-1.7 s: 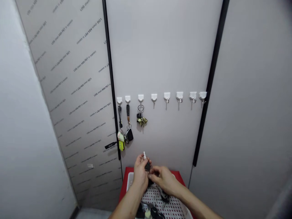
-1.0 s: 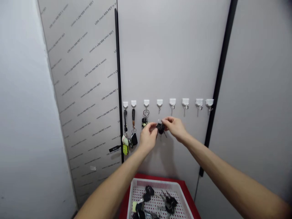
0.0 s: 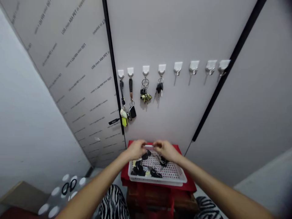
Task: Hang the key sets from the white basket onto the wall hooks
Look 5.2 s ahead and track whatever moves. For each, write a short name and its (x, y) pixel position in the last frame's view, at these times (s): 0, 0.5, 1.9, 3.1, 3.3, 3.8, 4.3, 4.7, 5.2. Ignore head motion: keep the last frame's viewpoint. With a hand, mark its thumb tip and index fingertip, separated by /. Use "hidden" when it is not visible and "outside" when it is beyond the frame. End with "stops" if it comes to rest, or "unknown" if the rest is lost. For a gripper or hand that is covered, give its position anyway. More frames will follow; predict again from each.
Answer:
black keys with silver carabiner clip: hidden (147, 166) (151, 160) (153, 149) (157, 150) (158, 150) (154, 140) (155, 139) (167, 111)
left hand: (146, 152)/(149, 146) (142, 171)/(145, 169) (145, 155)/(149, 157) (152, 140)/(153, 142) (158, 146)/(157, 142) (159, 148)/(161, 144) (152, 134)/(153, 134) (156, 132)/(158, 132) (167, 117)/(169, 110)
right hand: (155, 148)/(152, 148) (154, 170)/(151, 171) (158, 161)/(155, 161) (155, 152)/(155, 151) (154, 152)/(153, 149) (158, 152)/(155, 154) (160, 141)/(155, 141) (157, 137)/(155, 138) (175, 104)/(173, 105)

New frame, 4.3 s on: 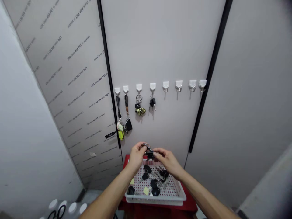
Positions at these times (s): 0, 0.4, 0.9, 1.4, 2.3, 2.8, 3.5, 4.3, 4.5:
black keys with silver carabiner clip: (149, 153) (150, 152) (160, 124) (165, 126) (165, 107) stops
ring of black and brass keys: (155, 188) (155, 188) (155, 188) (155, 188) (155, 188) (155, 188) (155, 188) (155, 171) (155, 170)
left hand: (147, 146)/(148, 146) (151, 144)/(153, 144) (159, 129)/(160, 123) (162, 139)/(161, 140) (159, 142)/(159, 135) (144, 176)/(145, 168) (149, 177)/(152, 173) (155, 166)/(154, 164) (159, 163)/(156, 162)
right hand: (154, 154)/(150, 154) (151, 149)/(149, 151) (164, 117)/(164, 118) (167, 112)/(168, 114) (168, 114)/(167, 111) (156, 176)/(152, 170) (162, 172)/(159, 174) (158, 171)/(156, 170) (158, 165)/(157, 166)

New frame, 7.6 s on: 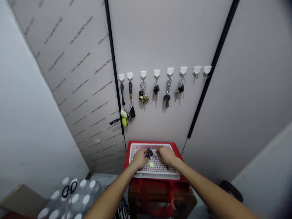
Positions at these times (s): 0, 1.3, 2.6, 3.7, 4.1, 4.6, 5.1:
black keys with rounded fob: (149, 153) (150, 155) (195, 88) stops
large bunch of black and silver keys: (168, 156) (168, 156) (168, 156) (168, 156) (168, 161) (164, 162) (161, 168)
left hand: (147, 158)/(148, 153) (142, 165)/(143, 158) (193, 112)/(193, 106) (158, 167)/(159, 164) (159, 168)/(160, 166) (158, 167)/(159, 164) (156, 169)/(159, 166)
right hand: (161, 155)/(158, 155) (151, 151)/(150, 153) (201, 79)/(198, 79) (166, 154)/(165, 155) (168, 154)/(167, 156) (166, 157)/(163, 157) (159, 163)/(157, 161)

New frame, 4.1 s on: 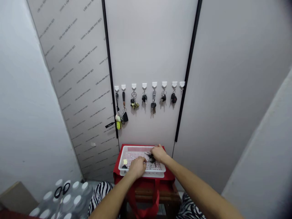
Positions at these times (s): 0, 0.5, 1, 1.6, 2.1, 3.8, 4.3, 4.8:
large bunch of black and silver keys: (151, 158) (149, 158) (147, 162) (143, 162) (143, 149) hidden (181, 96) (181, 96)
left hand: (144, 163)/(146, 163) (143, 163)/(146, 161) (142, 164)/(145, 163) (138, 161)/(141, 158) (141, 153)/(144, 153) (172, 108)/(173, 105) (136, 117)/(136, 112) (135, 149)/(136, 146)
right hand: (154, 153)/(153, 155) (152, 155)/(150, 156) (146, 160)/(144, 160) (143, 161)/(143, 163) (143, 146)/(143, 149) unknown

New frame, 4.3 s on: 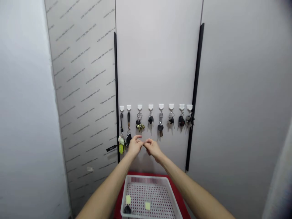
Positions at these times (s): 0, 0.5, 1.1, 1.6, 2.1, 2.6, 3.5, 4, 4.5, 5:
lanyard key set with neon green and white charms: (121, 142) (121, 142) (121, 142) (121, 142) (121, 142) (121, 142) (121, 132) (139, 186) (153, 170) (153, 170)
black fob key set with braided strap: (129, 136) (129, 136) (129, 136) (129, 136) (129, 136) (129, 136) (128, 124) (148, 188) (160, 202) (160, 202)
key ring with gold-green charm: (140, 125) (140, 125) (140, 125) (140, 125) (140, 125) (140, 125) (139, 110) (147, 141) (158, 182) (158, 182)
small ring of black-headed keys: (151, 120) (151, 120) (151, 120) (151, 120) (151, 120) (151, 120) (151, 120) (151, 120) (152, 117) (149, 159)
black keys with silver carabiner clip: (161, 126) (161, 126) (161, 126) (161, 126) (161, 126) (161, 126) (161, 126) (161, 126) (160, 125) (154, 170)
left hand: (143, 143)/(142, 137) (142, 186)/(142, 181) (146, 150)/(143, 152) (148, 111)/(132, 95) (143, 115)/(139, 102) (136, 120)/(130, 110) (128, 112)/(129, 110) (146, 174)/(150, 170) (153, 120)/(152, 118) (151, 164)/(153, 159)
right hand: (144, 144)/(145, 145) (143, 181)/(144, 192) (145, 144)/(148, 155) (155, 112)/(166, 97) (152, 115)/(157, 101) (145, 121)/(145, 113) (141, 107)/(141, 110) (151, 174)/(151, 178) (161, 119)/(160, 120) (154, 161)/(151, 162)

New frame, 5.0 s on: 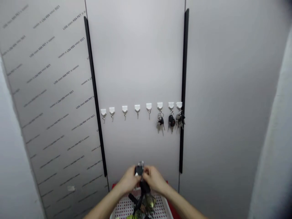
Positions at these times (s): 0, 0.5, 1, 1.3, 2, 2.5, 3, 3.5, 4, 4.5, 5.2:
ring of black and brass keys: (161, 120) (164, 120) (164, 109) (164, 102) (166, 91) (151, 152) (138, 202) hidden hidden hidden hidden
black keys with rounded fob: (172, 120) (171, 117) (180, 108) (183, 119) (186, 118) (171, 119) hidden hidden hidden hidden hidden
large bunch of black and silver keys: (180, 120) (180, 120) (180, 120) (179, 118) (180, 117) (167, 120) (148, 201) hidden hidden hidden hidden
left hand: (140, 178)/(143, 171) (167, 123)/(162, 120) (164, 110)/(164, 113) (161, 102)/(162, 105) (162, 91)/(162, 93) (149, 151)/(149, 154) (137, 205)/(139, 203) (130, 121)/(132, 137) (131, 123)/(132, 140) (129, 203)/(127, 205) outside
right hand: (145, 173)/(140, 175) (172, 119)/(174, 115) (184, 101)/(180, 101) (180, 119)/(182, 119) (182, 120)/(184, 119) (170, 122)/(170, 122) (150, 201)/(149, 204) (147, 119)/(147, 135) (148, 121)/(148, 137) outside/(134, 215) (152, 205)/(150, 208)

